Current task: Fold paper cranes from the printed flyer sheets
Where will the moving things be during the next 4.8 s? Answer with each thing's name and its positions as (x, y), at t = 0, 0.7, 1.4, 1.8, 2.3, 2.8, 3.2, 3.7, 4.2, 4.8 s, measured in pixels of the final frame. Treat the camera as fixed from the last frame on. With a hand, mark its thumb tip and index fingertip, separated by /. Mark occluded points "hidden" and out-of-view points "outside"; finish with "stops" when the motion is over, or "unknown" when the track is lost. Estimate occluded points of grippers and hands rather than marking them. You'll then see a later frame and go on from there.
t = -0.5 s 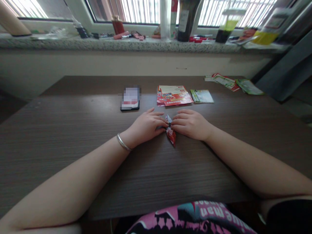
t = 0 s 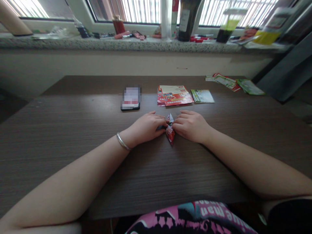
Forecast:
partly folded flyer paper crane: (170, 129) (170, 123) (170, 125) (169, 120) (169, 120) (170, 120) stops
left hand: (165, 131)/(169, 126) (167, 130)/(166, 127) (165, 128)/(166, 129) (167, 127)/(165, 127) (167, 125)/(166, 126) (166, 124)/(165, 125) (167, 124)/(165, 124) (166, 128)/(171, 123) (169, 129)/(173, 124) (165, 129)/(173, 124)
right hand: (173, 128)/(175, 129) (175, 127)/(174, 128) (172, 128)/(173, 127) (172, 127)/(174, 126) (172, 125)/(174, 126) (172, 124)/(174, 125) (171, 125)/(174, 125) (174, 123)/(178, 124) stops

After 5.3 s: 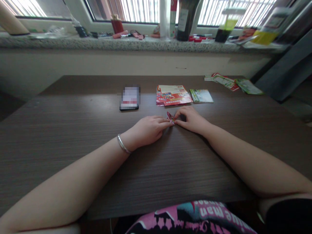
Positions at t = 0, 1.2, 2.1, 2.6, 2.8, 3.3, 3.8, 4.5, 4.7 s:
partly folded flyer paper crane: (171, 119) (170, 122) (170, 125) (168, 125) (168, 126) (170, 126) (169, 126) (169, 125) (165, 124)
left hand: (163, 129)/(174, 125) (164, 129)/(170, 124) (166, 125)/(168, 123) (165, 126)/(166, 125) (164, 126)/(164, 126) (168, 128)/(166, 127) (166, 127)/(164, 127) (166, 126)/(165, 125) (163, 123)/(164, 119)
right hand: (174, 122)/(175, 120) (172, 128)/(177, 124) (173, 124)/(174, 125) (171, 127)/(170, 122) (172, 128)/(171, 125) (171, 128)/(173, 128) (171, 127)/(172, 127) (170, 130)/(172, 126) (170, 130)/(169, 126)

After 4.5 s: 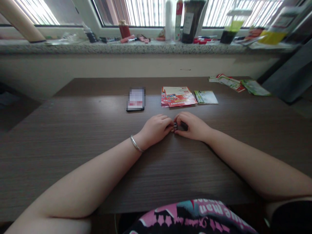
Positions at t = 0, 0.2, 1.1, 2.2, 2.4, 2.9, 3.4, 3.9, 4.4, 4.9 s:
partly folded flyer paper crane: (175, 127) (172, 125) (174, 124) (174, 125) (175, 125) (172, 124) (172, 123) (173, 123) (173, 119) (172, 119)
left hand: (172, 128)/(171, 127) (170, 125)/(171, 121) (170, 126)/(175, 125) (171, 131)/(175, 127) (172, 132)/(176, 126) (170, 125)/(170, 124) (174, 122)/(171, 124) stops
right hand: (176, 132)/(179, 128) (176, 132)/(175, 128) (178, 124)/(177, 123) (180, 126)/(179, 124) (180, 126)/(179, 124) (177, 129)/(177, 126) (175, 126)/(173, 129) stops

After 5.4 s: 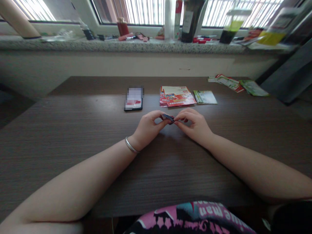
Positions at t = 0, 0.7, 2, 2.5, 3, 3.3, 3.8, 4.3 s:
partly folded flyer paper crane: (169, 119) (173, 122) (172, 123) (173, 123) (173, 124) (173, 124) (172, 127) (174, 121)
left hand: (171, 121)/(171, 120) (172, 124)/(172, 118) (171, 121)/(172, 120) (171, 121)/(173, 121) (172, 121)/(172, 122) (170, 119)/(170, 118) (169, 120)/(170, 123) (176, 127)/(173, 124)

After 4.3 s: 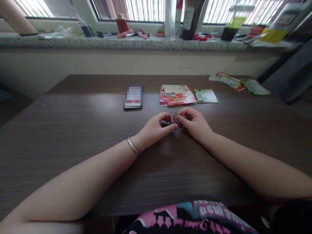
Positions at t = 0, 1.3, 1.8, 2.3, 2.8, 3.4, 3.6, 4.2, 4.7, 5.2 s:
partly folded flyer paper crane: (175, 120) (168, 116) (172, 115) (173, 115) (174, 117) (171, 120) stops
left hand: (177, 126)/(174, 123) (175, 121)/(174, 120) (173, 121)/(173, 112) (175, 124)/(173, 113) (173, 119)/(172, 115) (173, 122)/(172, 121) (174, 123)/(173, 121) (171, 123)/(171, 119) (175, 124)/(174, 123) (174, 123)/(172, 120)
right hand: (175, 117)/(177, 117) (173, 124)/(173, 124) (175, 119)/(175, 122) (176, 120)/(177, 123) (177, 120)/(175, 120) (175, 123)/(173, 121) (176, 121)/(174, 120) (175, 123)/(177, 123) (177, 121)/(176, 115) (174, 124)/(177, 116)

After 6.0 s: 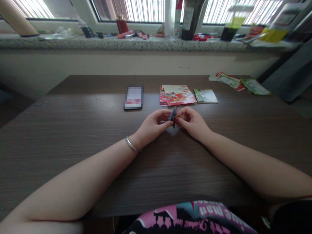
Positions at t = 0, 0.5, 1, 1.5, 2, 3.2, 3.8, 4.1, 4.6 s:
partly folded flyer paper crane: (174, 117) (173, 116) (171, 117) (173, 118) (173, 122) (170, 128) (170, 129) stops
left hand: (175, 124)/(174, 115) (173, 123)/(173, 116) (174, 122)/(171, 117) (174, 121)/(174, 118) (176, 123)/(173, 123) (174, 127)/(172, 129) (176, 127)/(172, 130) stops
right hand: (174, 119)/(179, 117) (175, 121)/(177, 118) (176, 120)/(175, 119) (174, 122)/(177, 118) (177, 119)/(176, 114) (176, 127)/(175, 124) (177, 126)/(176, 126) stops

